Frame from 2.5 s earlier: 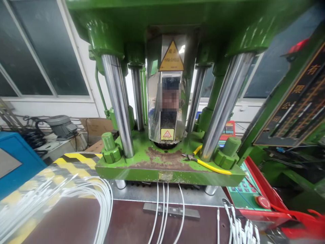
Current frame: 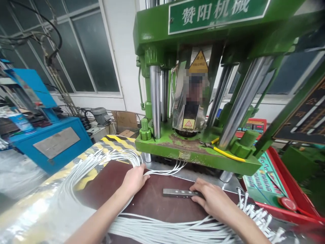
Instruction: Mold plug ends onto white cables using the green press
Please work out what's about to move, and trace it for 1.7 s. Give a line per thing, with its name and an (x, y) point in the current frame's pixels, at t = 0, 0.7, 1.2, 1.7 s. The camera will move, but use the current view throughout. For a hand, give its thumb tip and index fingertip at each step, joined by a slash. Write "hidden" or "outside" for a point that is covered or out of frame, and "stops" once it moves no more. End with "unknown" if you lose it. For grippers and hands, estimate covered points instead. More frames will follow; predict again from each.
bunch of four white cables: hidden hidden (166, 220) (156, 217)
left hand: (149, 175)/(147, 170) outside/(148, 221) (148, 219)/(144, 225) (145, 226)/(142, 223)
right hand: (197, 196)/(192, 193) (196, 203)/(191, 197) (194, 224)/(195, 218) (189, 236)/(186, 219)

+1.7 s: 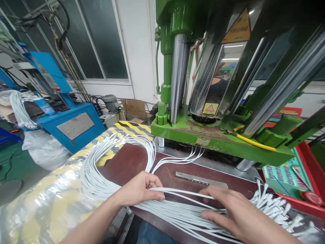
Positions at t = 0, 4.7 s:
metal fixture bar: (201, 180) (221, 180)
bunch of four white cables: (175, 192) (209, 199)
left hand: (166, 198)/(162, 196) (225, 202)/(220, 212)
right hand: (209, 212)/(204, 198) (225, 174)/(210, 165)

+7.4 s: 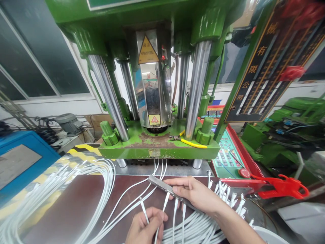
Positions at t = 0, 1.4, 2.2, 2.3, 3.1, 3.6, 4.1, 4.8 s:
metal fixture bar: (173, 192) (170, 192) (169, 192) (169, 193) (171, 189) (153, 196) (155, 203) (155, 203)
bunch of four white cables: (133, 201) (133, 201) (133, 201) (133, 201) (139, 192) (148, 187) (149, 186) (147, 184)
bunch of four white cables: (168, 220) (174, 221) (173, 221) (173, 221) (174, 210) (155, 208) (156, 219) (156, 219)
left hand: (165, 209)/(168, 222) (169, 209)/(166, 237) (167, 207)/(169, 230) (167, 204)/(170, 224) (155, 178)/(155, 183) (161, 163)/(164, 168) (160, 164)/(164, 167) (156, 168)/(161, 170)
right hand: (172, 189)/(163, 181) (170, 205)/(162, 186) (169, 205)/(160, 187) (170, 206)/(161, 187) (180, 194)/(170, 184) (165, 197)/(158, 194) (166, 180)/(165, 183) unknown

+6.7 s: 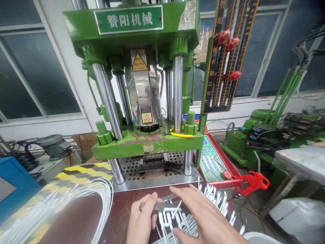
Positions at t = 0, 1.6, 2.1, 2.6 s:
metal fixture bar: (160, 205) (152, 193) (154, 182) (152, 184)
bunch of four white cables: (173, 229) hidden (88, 213) (102, 191)
right hand: (182, 228)/(172, 190) (154, 191)/(155, 197) (158, 183)/(158, 180) (155, 185)/(156, 183)

